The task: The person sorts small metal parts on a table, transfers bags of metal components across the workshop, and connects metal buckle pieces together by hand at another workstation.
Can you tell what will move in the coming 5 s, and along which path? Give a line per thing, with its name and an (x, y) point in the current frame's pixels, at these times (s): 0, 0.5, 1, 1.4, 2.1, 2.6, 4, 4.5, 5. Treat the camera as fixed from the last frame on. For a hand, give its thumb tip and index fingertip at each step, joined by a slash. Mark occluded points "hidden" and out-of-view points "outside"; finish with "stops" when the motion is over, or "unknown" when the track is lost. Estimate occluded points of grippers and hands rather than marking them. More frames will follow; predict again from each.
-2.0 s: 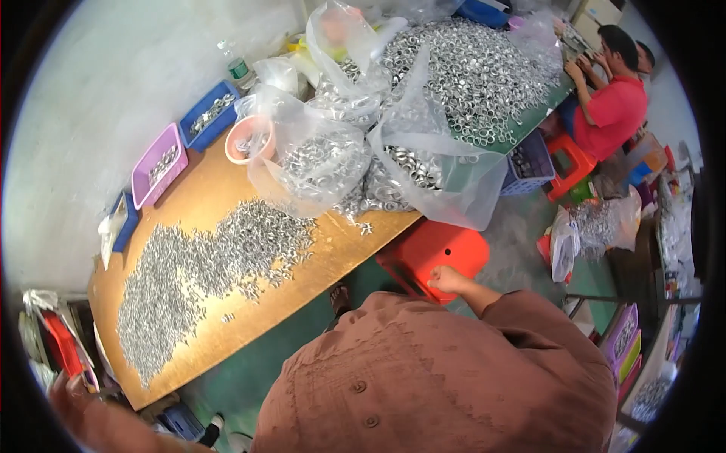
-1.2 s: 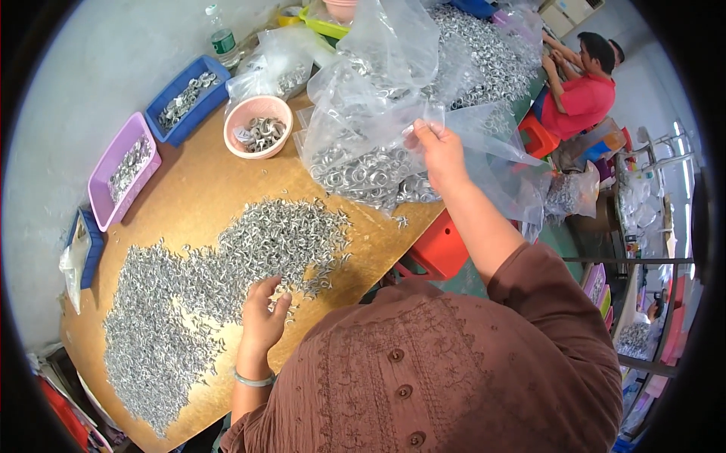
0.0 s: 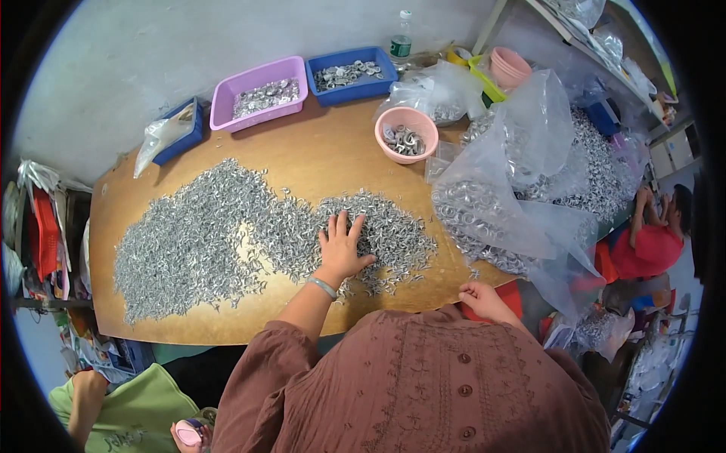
left hand: (370, 257)/(361, 216) (358, 260)/(358, 235) (344, 270)/(345, 259) (319, 280)/(318, 272) (317, 376)/(306, 372) (317, 302)/(307, 280) (336, 281)/(340, 259) (330, 285)/(341, 267) (326, 283)/(333, 272)
right hand: (461, 295)/(461, 291) (451, 291)/(450, 288) (402, 270)/(390, 239) (380, 249)/(364, 227) (336, 227)/(326, 219) (362, 249)/(357, 242) (376, 264)/(369, 248) (394, 273)/(389, 259) (430, 294)/(432, 283)

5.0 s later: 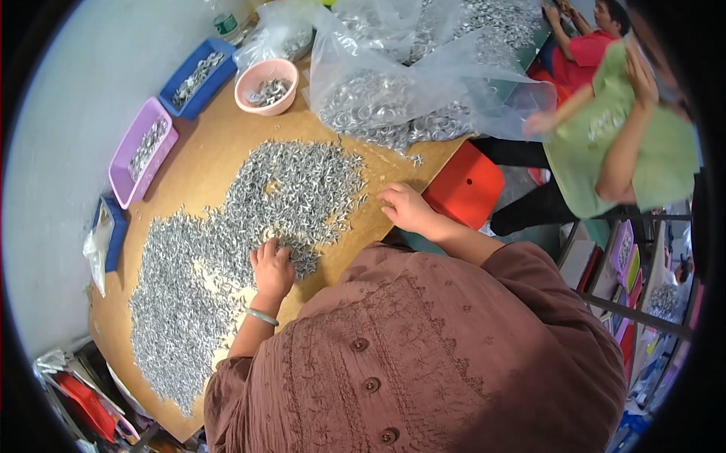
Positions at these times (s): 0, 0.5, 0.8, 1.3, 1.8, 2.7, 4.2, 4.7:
left hand: (289, 265)/(288, 251) (310, 241)/(306, 212) (310, 252)/(307, 230) (294, 256)/(284, 235) (304, 252)/(300, 234) (295, 204)/(290, 197) (298, 238)/(296, 229) (303, 232)/(304, 231)
right hand: (386, 209)/(380, 198) (339, 223)/(323, 212) (365, 207)/(355, 199) (346, 177)/(332, 168) (341, 195)/(340, 195) (323, 174)/(324, 174) (335, 185)/(325, 173) (343, 194)/(339, 190)

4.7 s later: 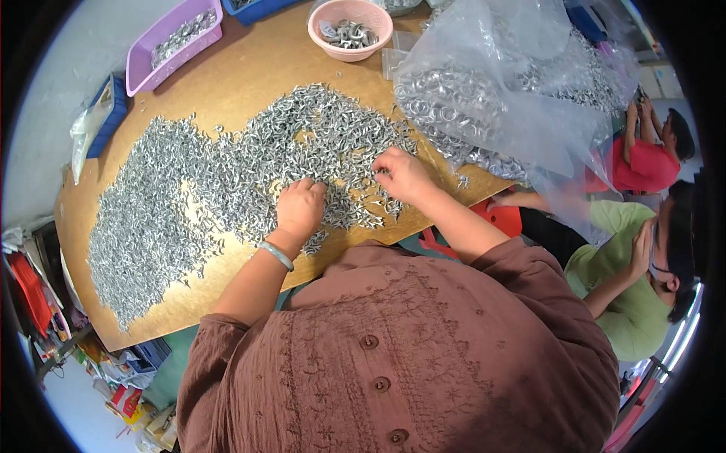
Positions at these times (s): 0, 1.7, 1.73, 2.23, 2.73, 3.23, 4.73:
handful of small metal parts: (315, 188) (323, 200) (321, 200) (355, 181) (332, 175) hidden (344, 228)
left hand: (319, 195)/(320, 194) (328, 189)/(330, 186) (330, 189)/(332, 186) (355, 185)/(358, 178) (335, 179)/(333, 175) (351, 156)/(347, 157) (351, 223)/(362, 210)
right hand: (380, 177)/(378, 171) (378, 188)/(376, 189) (377, 188)/(376, 189) (379, 180)/(380, 181) (400, 225)/(397, 224) (405, 349)/(406, 344) (390, 391)/(388, 390)

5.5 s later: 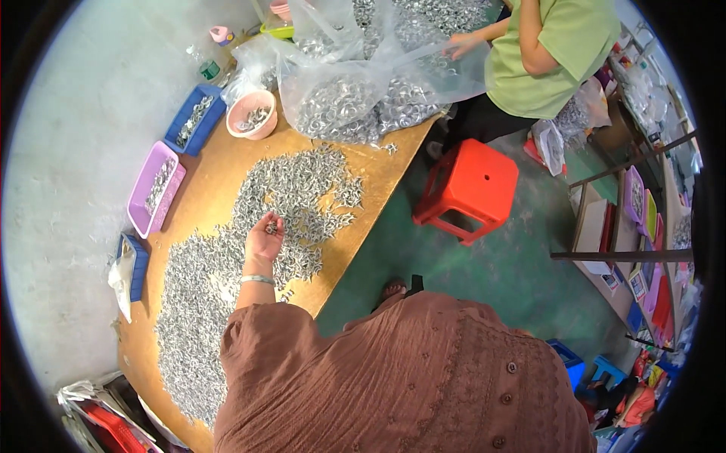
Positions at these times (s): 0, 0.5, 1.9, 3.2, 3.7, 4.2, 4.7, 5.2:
handful of small metal parts: (271, 228) (212, 217) hidden hidden hidden hidden hidden hidden
left hand: (266, 213)/(269, 210) (216, 214)/(216, 208) (568, 253)/(566, 244) (651, 346)/(652, 342) (657, 366)/(658, 363) (657, 373)/(658, 372) (645, 384)/(645, 383) (630, 420)/(628, 421)
right hand: (502, 332)/(502, 337) (515, 319)/(514, 322) (533, 374)/(527, 378) (587, 397)/(584, 397) (631, 377)/(630, 379) (641, 383)/(639, 385) (631, 397)/(628, 400) (620, 424)/(617, 426)

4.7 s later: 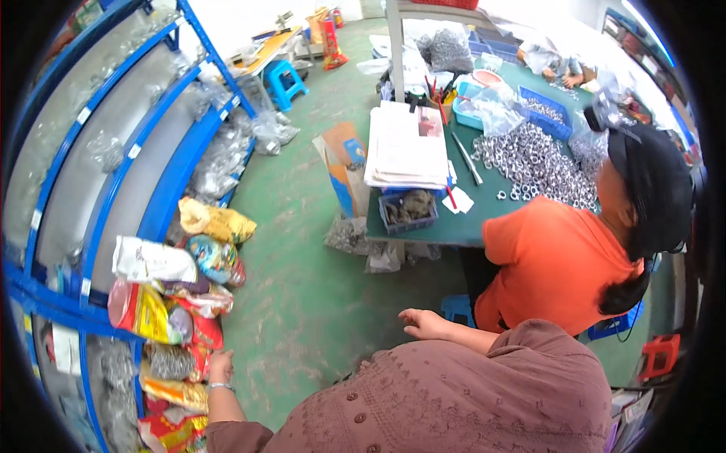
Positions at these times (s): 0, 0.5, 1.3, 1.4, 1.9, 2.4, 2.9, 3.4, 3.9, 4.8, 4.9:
left hand: (232, 351)/(226, 349) (192, 212)/(191, 209) (222, 101)/(223, 103) (233, 90)/(235, 91) (264, 74)/(264, 76) (331, 26)/(330, 26) (360, 35)/(359, 34) (394, 38)/(400, 41) (389, 40)/(393, 43) (416, 32)/(427, 34) (423, 31)/(435, 34)
right hand: (407, 328)/(402, 315) (287, 213)/(290, 207) (323, 167)/(326, 169) (329, 163)/(334, 163) (351, 101)/(352, 103) (362, 71)/(363, 74) (373, 41)/(379, 44) (420, 3)/(428, 2) (444, 32)/(447, 34) (383, 40)/(402, 37) (383, 41)/(403, 35)

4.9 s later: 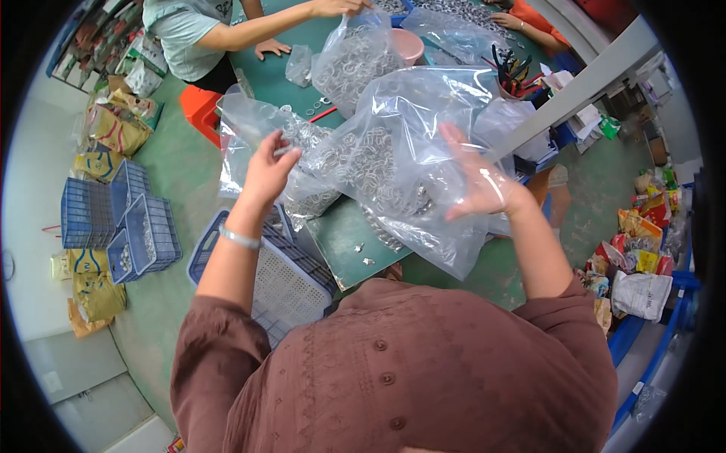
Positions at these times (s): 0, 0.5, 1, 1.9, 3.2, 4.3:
lightly filled clear bag of metal rings: (374, 161) (368, 158) (259, 264) (249, 275) (267, 292) (232, 279)
fuller clear bag of small metal components: (304, 172) (304, 172) (304, 172) (304, 172) (304, 172) (422, 230)
left hand: (302, 155)/(287, 132) (398, 186)/(381, 122) (211, 236)/(210, 218) (184, 262)/(193, 248) (223, 291)/(231, 281) (201, 277)/(194, 256)
right hand: (452, 208)/(445, 142) (397, 169)/(383, 154) (419, 80)/(423, 53) (425, 123)/(426, 103) (315, 210)/(301, 157) (561, 206)/(567, 166)

